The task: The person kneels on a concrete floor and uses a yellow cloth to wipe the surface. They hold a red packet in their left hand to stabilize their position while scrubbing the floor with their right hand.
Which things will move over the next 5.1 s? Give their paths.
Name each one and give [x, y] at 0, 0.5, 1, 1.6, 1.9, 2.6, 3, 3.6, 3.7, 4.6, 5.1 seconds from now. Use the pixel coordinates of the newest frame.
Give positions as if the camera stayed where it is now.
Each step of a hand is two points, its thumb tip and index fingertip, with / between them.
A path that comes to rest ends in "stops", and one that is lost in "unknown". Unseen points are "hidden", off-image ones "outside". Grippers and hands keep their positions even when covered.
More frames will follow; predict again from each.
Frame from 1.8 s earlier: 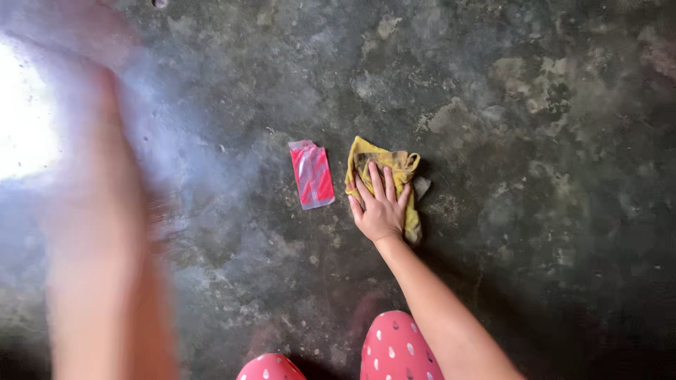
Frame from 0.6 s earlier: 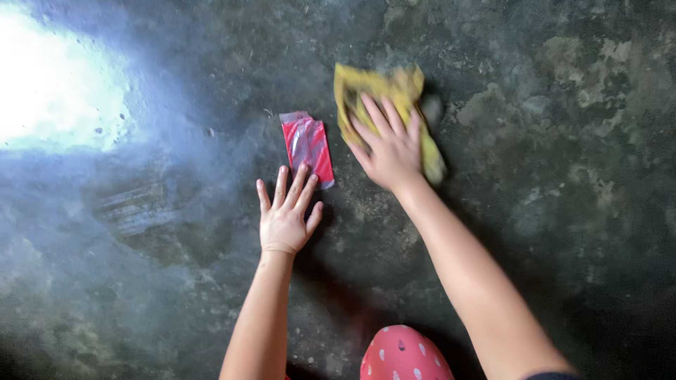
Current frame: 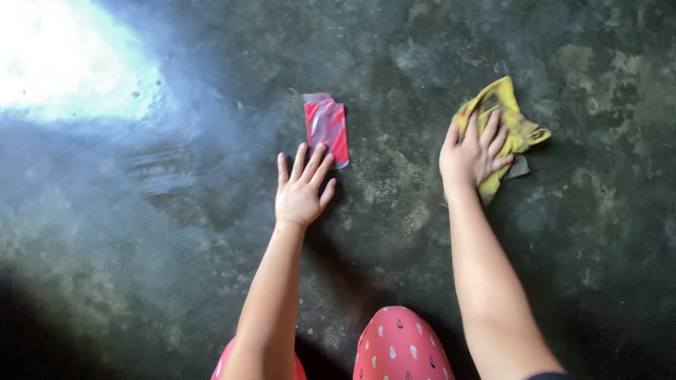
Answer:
yellow cloth: [499, 132] [428, 231] [363, 124] [258, 148] [156, 229] [127, 183] [142, 133] [49, 136] [30, 216] [149, 126] [230, 242]
red plastic packet: [326, 131] [277, 139] [99, 223] [53, 269] [44, 292] [22, 300] [13, 302] outside outside outside [113, 291]
left hand: [334, 181]/[330, 153] [306, 183]/[299, 159] [173, 243]/[159, 225] [157, 276]/[144, 257] [156, 278]/[144, 259] [144, 283]/[135, 266] [142, 281]/[127, 265] [111, 325]/[94, 308] [109, 324]/[91, 311] [109, 325]/[88, 312] [212, 286]/[191, 267]
right hand: [449, 124]/[468, 110] [407, 257]/[408, 239] [326, 148]/[353, 119] [246, 181]/[238, 164] [160, 257]/[136, 246] [130, 221]/[108, 208] [120, 170]/[118, 148] [51, 185]/[34, 154] [53, 244]/[20, 227] [135, 169]/[139, 137] [212, 270]/[201, 248]

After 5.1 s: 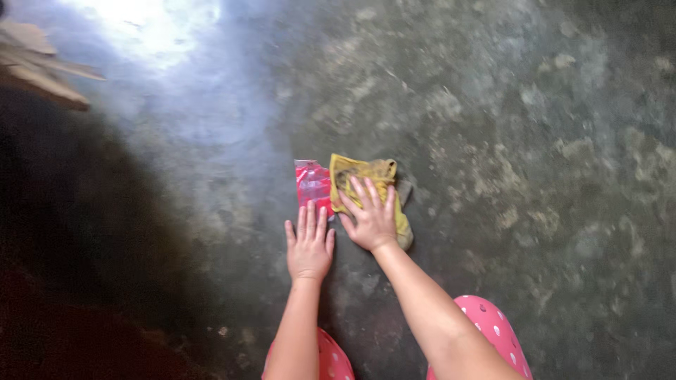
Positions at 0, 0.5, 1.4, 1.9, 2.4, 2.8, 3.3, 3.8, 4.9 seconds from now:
yellow cloth: [369, 192] [372, 179] [391, 300] [387, 303] [384, 303] [421, 308] outside [503, 372] outside
red plastic packet: [314, 189] [317, 189] [334, 198] [340, 205] [343, 203] [378, 263] [466, 364] [465, 369] [448, 368]
left hand: [329, 230]/[317, 207] [334, 233]/[326, 208] [342, 239]/[337, 213] [341, 239]/[339, 219] [347, 250]/[343, 216] [382, 315]/[374, 274] outside/[456, 379] outside outside/[442, 376]
right hand: [340, 213]/[340, 191] [342, 198]/[346, 176] [357, 320]/[367, 288] [353, 325]/[364, 293] [351, 323]/[362, 292] [393, 341]/[396, 307] outside outside/[488, 368] outside

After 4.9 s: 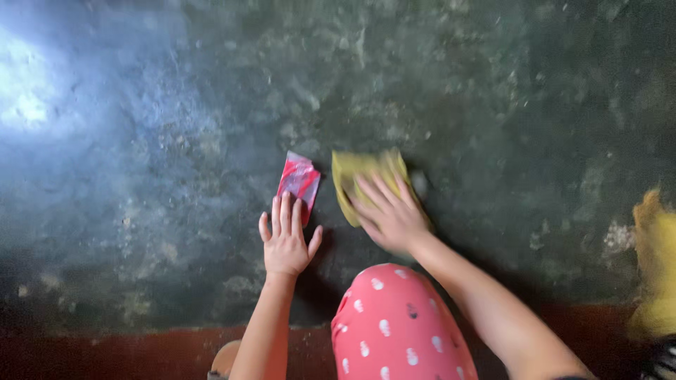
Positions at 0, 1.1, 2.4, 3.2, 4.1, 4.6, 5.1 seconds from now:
yellow cloth: [376, 192] [401, 139] [504, 189] [407, 243] [424, 186] [319, 254] [264, 268]
red plastic packet: [298, 187] [299, 184] [300, 181] [299, 183] [242, 199] [188, 286] [188, 291]
left hand: [321, 226]/[296, 198] [321, 228]/[298, 195] [317, 228]/[302, 195] [318, 229]/[302, 196] [266, 232]/[246, 211] [217, 306]/[197, 292] [238, 320]/[202, 302]
right hand: [375, 219]/[368, 196] [390, 160]/[396, 132] [454, 210]/[469, 193] [405, 255]/[405, 226] [400, 216]/[401, 188] [315, 298]/[285, 278] [274, 288]/[243, 283]

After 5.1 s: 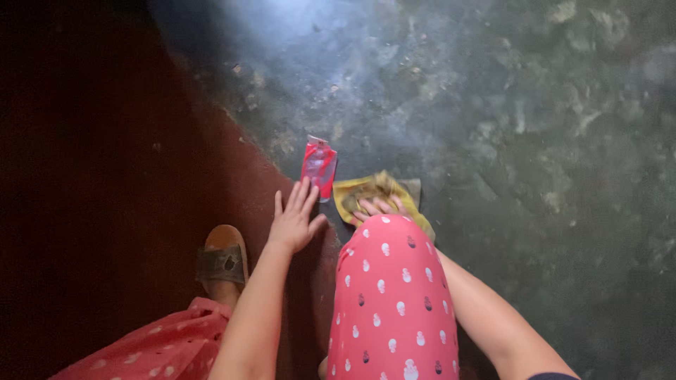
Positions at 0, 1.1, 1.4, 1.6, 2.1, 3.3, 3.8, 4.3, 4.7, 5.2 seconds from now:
yellow cloth: [380, 201] [337, 79] [372, 113] [307, 49] [317, 37] [581, 259] outside outside [494, 306] [635, 237]
red plastic packet: [318, 168] [245, 174] [245, 175] [244, 172] [246, 174] [415, 164] [416, 161] [407, 156] [407, 158] [398, 159]
left hand: [328, 217]/[317, 183] [271, 222]/[252, 192] [271, 224]/[251, 192] [271, 224]/[251, 193] [271, 223]/[250, 190] [399, 225]/[403, 181] [389, 233]/[400, 178] [378, 227]/[389, 172] [378, 231]/[395, 177] [374, 212]/[392, 178]
right hand: [371, 220]/[359, 196] [321, 124]/[315, 97] [364, 140]/[350, 123] [299, 93]/[287, 71] [285, 71]/[289, 39] [533, 250]/[561, 257] [571, 355]/[580, 369] outside [474, 328]/[485, 310] [595, 220]/[625, 223]

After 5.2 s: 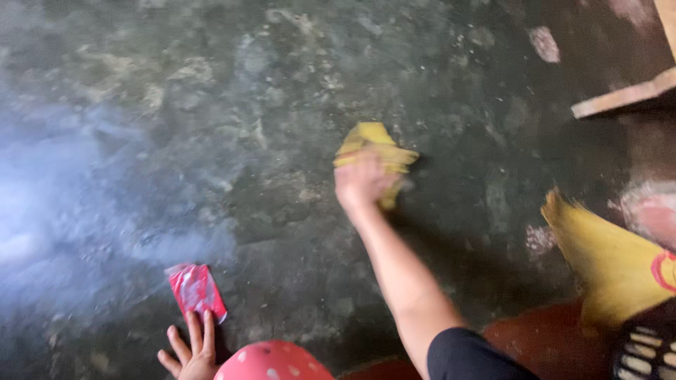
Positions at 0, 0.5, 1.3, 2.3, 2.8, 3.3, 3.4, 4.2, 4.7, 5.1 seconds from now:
yellow cloth: [375, 158] [423, 238] [281, 222] outside outside outside outside [524, 346] [518, 375] [525, 378]
red plastic packet: [196, 293] [206, 291] [124, 368] [62, 368] [219, 311] [247, 288] [238, 296] [389, 352] [392, 354] [396, 337]
left hand: [231, 346]/[206, 312] [250, 352]/[215, 310] outside outside outside/[210, 335] [222, 369]/[239, 313] [216, 378]/[233, 321] outside/[390, 378] outside/[395, 373] outside/[383, 357]
right hand: [347, 175]/[362, 156] [386, 240]/[399, 220] [273, 272]/[264, 238] outside outside outside outside [495, 349]/[500, 329] outside/[496, 366] outside/[499, 371]

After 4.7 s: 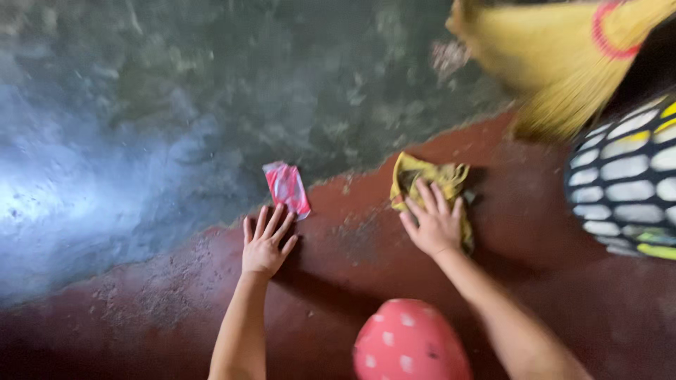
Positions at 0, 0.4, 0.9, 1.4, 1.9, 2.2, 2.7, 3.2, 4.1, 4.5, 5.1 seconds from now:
yellow cloth: [431, 195] [434, 193] [438, 193] [299, 163] [222, 54] outside outside outside outside outside outside
red plastic packet: [286, 190] [295, 179] [266, 162] [219, 77] [142, 46] [141, 44] [137, 42] outside outside outside outside
left hand: [299, 235]/[293, 208] [290, 231]/[290, 202] [210, 184]/[240, 163] [207, 118]/[210, 86] [151, 67]/[141, 42] [148, 63]/[141, 41] [150, 60]/[138, 37] outside outside outside outside
right hand: [405, 212]/[411, 195] [405, 216]/[409, 195] [406, 211]/[418, 189] [268, 179]/[282, 162] [216, 65]/[210, 58] outside outside outside outside outside outside

